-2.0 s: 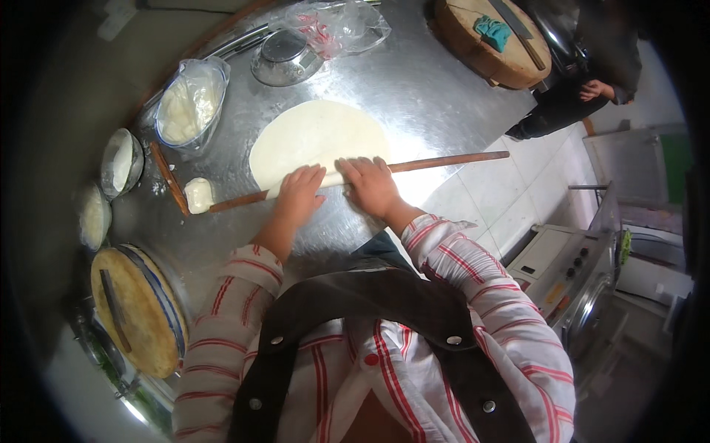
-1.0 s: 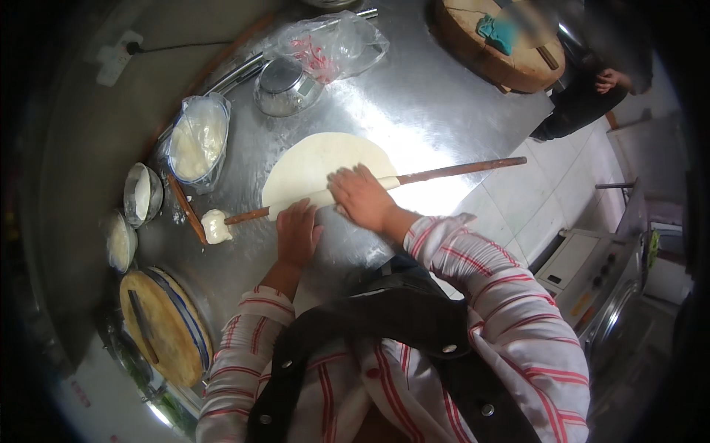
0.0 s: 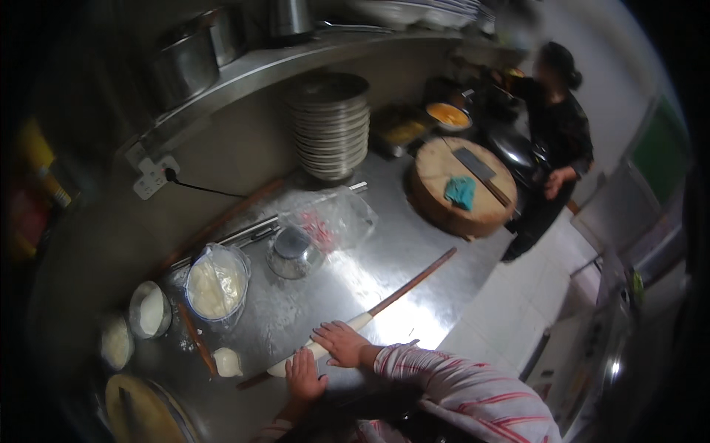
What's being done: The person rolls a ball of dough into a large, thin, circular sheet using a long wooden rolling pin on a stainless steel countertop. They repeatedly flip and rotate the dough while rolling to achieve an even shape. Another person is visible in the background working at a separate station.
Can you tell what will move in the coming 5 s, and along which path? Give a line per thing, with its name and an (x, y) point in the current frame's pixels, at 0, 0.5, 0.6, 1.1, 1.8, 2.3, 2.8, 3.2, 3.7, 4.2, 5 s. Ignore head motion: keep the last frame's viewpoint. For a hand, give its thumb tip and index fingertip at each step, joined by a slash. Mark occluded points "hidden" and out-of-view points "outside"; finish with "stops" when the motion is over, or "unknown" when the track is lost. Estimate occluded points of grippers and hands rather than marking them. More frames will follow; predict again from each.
long wooden rolling pin: (346, 329) (332, 311) (332, 305) (351, 337) (329, 304) (329, 303) (338, 312) (315, 299) (347, 317) (389, 361) (379, 343)
large round dough sheet: (321, 346) (304, 334) (301, 330) (325, 358) (307, 330) (303, 323) (319, 335) (302, 320) (321, 330) (344, 339) (347, 341)
left hand: (325, 378)/(309, 352) (298, 351)/(288, 344) (295, 346)/(287, 340) (294, 349)/(280, 334) (256, 372)/(255, 375) (252, 363)/(251, 367) (263, 375)/(255, 365) (274, 382)/(267, 371) (288, 402)/(287, 389) (353, 436)/(350, 423) (322, 397)/(316, 398)
right hand: (327, 360)/(313, 333) (316, 324)/(318, 315) (315, 318)/(319, 312) (315, 311)/(322, 305) (340, 278)/(345, 277) (357, 270)/(360, 267) (357, 261)/(361, 258) (356, 259)/(347, 250) (374, 276)/(372, 271) (417, 293)/(409, 287) (436, 345)/(427, 343)

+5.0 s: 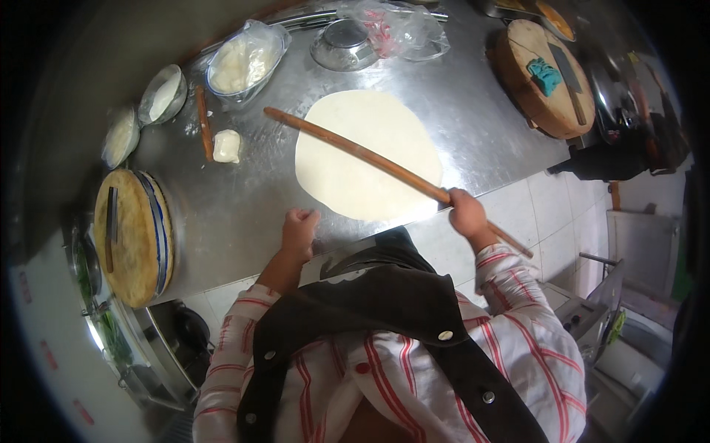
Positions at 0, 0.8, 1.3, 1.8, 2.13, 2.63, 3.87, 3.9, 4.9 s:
long wooden rolling pin: (399, 173) (383, 182) (365, 208) (388, 187) (415, 128) (401, 191) (349, 116) (349, 116) (354, 152)
large round dough sheet: (367, 155) (369, 138) (367, 154) (376, 148) (385, 118) (370, 199) (324, 129) (324, 129) (334, 159)
left hand: (315, 209)/(308, 209) (351, 184)/(360, 156) (342, 213)/(346, 198) (369, 153)/(383, 126) (361, 138)/(377, 111) (348, 211)/(348, 191) (275, 149)/(270, 149) (274, 149)/(269, 152) (254, 212)/(252, 206)
right hand: (456, 205)/(447, 198) (374, 192)/(377, 165) (366, 221)/(367, 206) (374, 205)/(369, 178) (392, 153)/(403, 120) (405, 192)/(400, 170) (362, 97)/(365, 90) (363, 96)/(367, 92) (421, 122)/(420, 111)

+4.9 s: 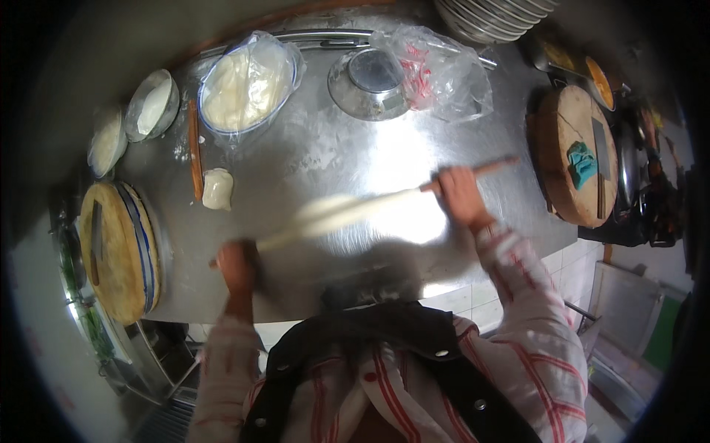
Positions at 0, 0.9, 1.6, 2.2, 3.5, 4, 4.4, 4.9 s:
long wooden rolling pin: (357, 212) (337, 166) (330, 151) (363, 217) (349, 253) (336, 249) (336, 244) (342, 254)
large round dough sheet: (335, 216) (318, 176) (311, 159) (332, 191) (339, 204) stops
small lump of dough: (217, 189) (217, 189) (217, 189) (217, 189) (217, 189) (225, 179) (229, 166) (183, 218)
left hand: (244, 252)/(242, 246) (218, 248)/(211, 236) (209, 225)/(202, 210) (255, 273)/(253, 264) (234, 199)/(211, 199) (232, 183)/(224, 177) (237, 169)/(228, 142) (281, 251)/(260, 214)
right hand: (438, 188)/(439, 177) (447, 124)/(444, 110) (446, 118)/(446, 105) (458, 172)/(460, 163) (410, 305)/(404, 289) (367, 298)/(371, 287) (363, 287)/(369, 281) (342, 282)/(342, 263)

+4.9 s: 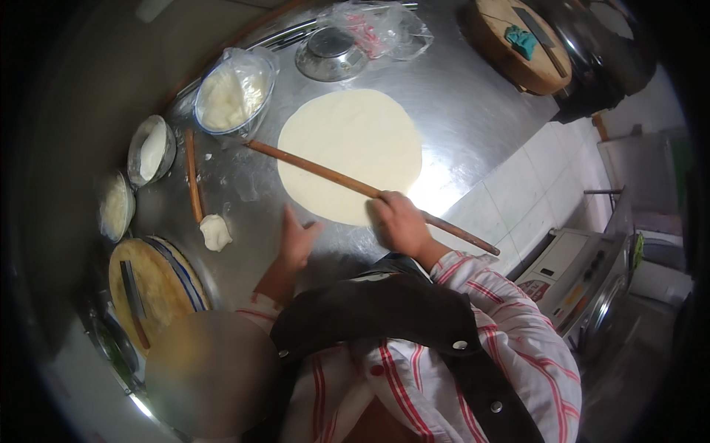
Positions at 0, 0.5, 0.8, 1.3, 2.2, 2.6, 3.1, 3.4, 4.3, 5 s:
long wooden rolling pin: (372, 193) (378, 197) (382, 193) (346, 220) (381, 190) (381, 167) (402, 163) (365, 107) (373, 120) (395, 229)
large round dough sheet: (349, 156) (349, 144) (354, 139) (352, 159) (364, 174) (359, 162) (383, 169) (343, 111) (355, 117) (378, 154)
left hand: (317, 224)/(285, 202) (316, 174)/(318, 181) (337, 189)/(347, 169) (331, 229)/(340, 207) (336, 200)/(333, 173) (333, 177)/(336, 147) (335, 187)/(323, 167) (271, 170)/(265, 165) (289, 194)/(285, 182) (324, 306)/(319, 298)
right hand: (384, 219)/(376, 200) (361, 224)/(359, 192) (367, 195)/(366, 178) (359, 232)/(355, 218) (398, 202)/(401, 176) (401, 176)/(399, 158) (409, 163)/(405, 130) (404, 91)/(403, 81) (428, 91)/(427, 83) (456, 167)/(456, 158)

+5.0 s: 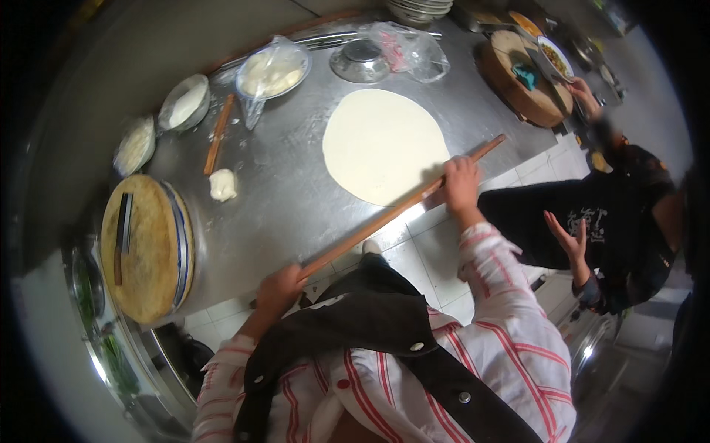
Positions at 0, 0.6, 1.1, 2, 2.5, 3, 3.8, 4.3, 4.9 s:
long wooden rolling pin: (383, 219) (234, 259) (209, 244) (200, 264) (136, 268) (145, 247) (138, 243) (131, 237) (131, 237)
small lump of dough: (223, 185) (223, 185) (220, 188) hidden hidden hidden hidden hidden (268, 222)
left hand: (301, 282)/(298, 274) (271, 374)/(267, 378) (235, 333)/(224, 324) (204, 371)/(192, 353) (171, 364)/(155, 348) (153, 329)/(138, 310) (160, 295)/(152, 282) (257, 245)/(247, 223) (275, 227)/(270, 212)
right hand: (447, 175)/(449, 166) (313, 246)/(296, 237) (236, 218)/(233, 186) (245, 220)/(252, 216) (229, 189)/(238, 187) (231, 193)/(240, 185) (239, 205)/(241, 201) (250, 204)/(264, 205) (264, 194)/(265, 206)

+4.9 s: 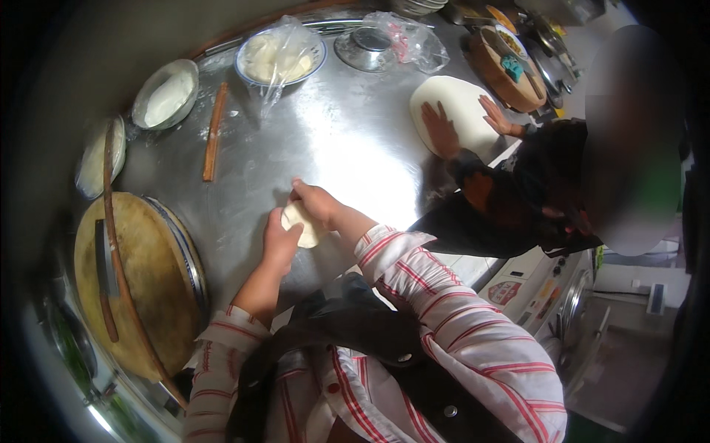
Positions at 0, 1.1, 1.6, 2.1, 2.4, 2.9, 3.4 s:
small lump of dough: (301, 223) (288, 236) (289, 232) (287, 230) (277, 233) (272, 228) (281, 239)
left hand: (303, 228)/(292, 212) (290, 237)/(279, 222) (289, 241)/(280, 230) (286, 226)/(278, 223) (284, 237)/(271, 225) (284, 227)/(277, 230) (288, 246)/(276, 238)
right hand: (289, 192)/(289, 206) (276, 212)/(279, 206) (280, 201)/(289, 199) (262, 196)/(273, 199) (266, 214)/(272, 209) (268, 214)/(272, 212) (276, 222)/(279, 216)

